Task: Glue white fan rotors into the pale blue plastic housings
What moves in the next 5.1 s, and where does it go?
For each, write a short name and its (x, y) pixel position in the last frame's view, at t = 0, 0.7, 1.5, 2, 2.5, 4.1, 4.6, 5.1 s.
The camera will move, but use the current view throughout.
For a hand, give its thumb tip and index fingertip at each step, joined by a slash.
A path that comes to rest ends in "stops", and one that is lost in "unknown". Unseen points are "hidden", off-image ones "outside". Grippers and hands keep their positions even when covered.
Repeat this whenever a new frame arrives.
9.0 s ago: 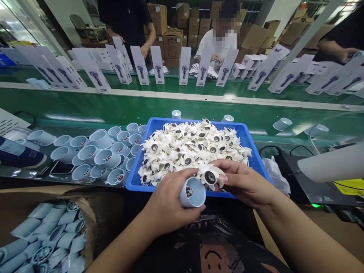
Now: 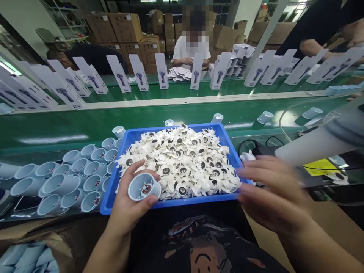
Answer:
white glue dispenser with green cap: (330, 138) (330, 138) (330, 138) (330, 138) hidden hidden hidden outside
pale blue plastic housing: (144, 187) (121, 178) (132, 181) (161, 196) (162, 199) hidden hidden hidden
pale blue plastic housing: hidden hidden hidden hidden hidden hidden (37, 187) (195, 191)
left hand: (157, 193)/(145, 162) (108, 177)/(114, 167) (118, 177)/(133, 167) (168, 208)/(162, 174) (172, 202)/(170, 182) (46, 121)/(32, 112) (57, 183)/(35, 181) (195, 199)/(206, 179)
right hand: (213, 178)/(202, 175) (204, 174)/(194, 178) (202, 181)/(198, 174) (192, 173)/(190, 169) (170, 197)/(162, 200) unknown

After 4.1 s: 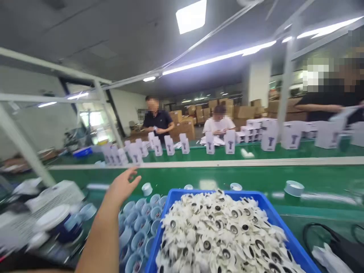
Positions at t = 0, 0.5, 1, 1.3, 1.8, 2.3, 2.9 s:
white glue dispenser with green cap: hidden hidden outside (353, 215) (348, 210) outside hidden
pale blue plastic housing: hidden (121, 225) outside outside outside (189, 262) (178, 268)
left hand: (142, 178)/(138, 172) (130, 226)/(122, 219) outside/(259, 260) outside outside/(257, 247) outside/(190, 241) outside/(176, 241)

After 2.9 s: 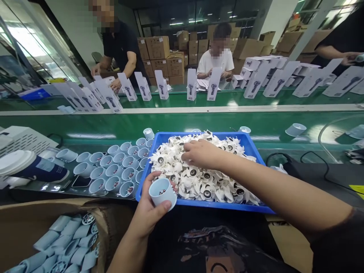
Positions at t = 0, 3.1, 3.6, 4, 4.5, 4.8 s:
white glue dispenser with green cap: hidden hidden outside outside (355, 160) (339, 169)
pale blue plastic housing: hidden (177, 166) (256, 213) (239, 198) (168, 209) (157, 208)
left hand: (172, 201)/(160, 175) (173, 179)/(179, 150) (292, 233)/(257, 209) (256, 224)/(249, 177) (186, 218)/(176, 190) (172, 214)/(162, 191)

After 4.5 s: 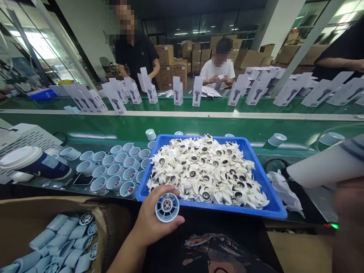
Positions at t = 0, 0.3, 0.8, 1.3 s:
white glue dispenser with green cap: (346, 166) (328, 172) hidden hidden
pale blue plastic housing: (167, 207) (156, 207) (153, 202) (165, 192)
left hand: (184, 217)/(175, 189) (170, 213)/(162, 190) (166, 207)/(155, 190) (176, 199)/(165, 180)

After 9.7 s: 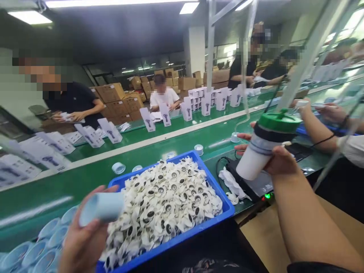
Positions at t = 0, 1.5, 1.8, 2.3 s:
white glue dispenser with green cap: (263, 146) hidden (240, 164) hidden
pale blue plastic housing: hidden (152, 237) (134, 243) hidden

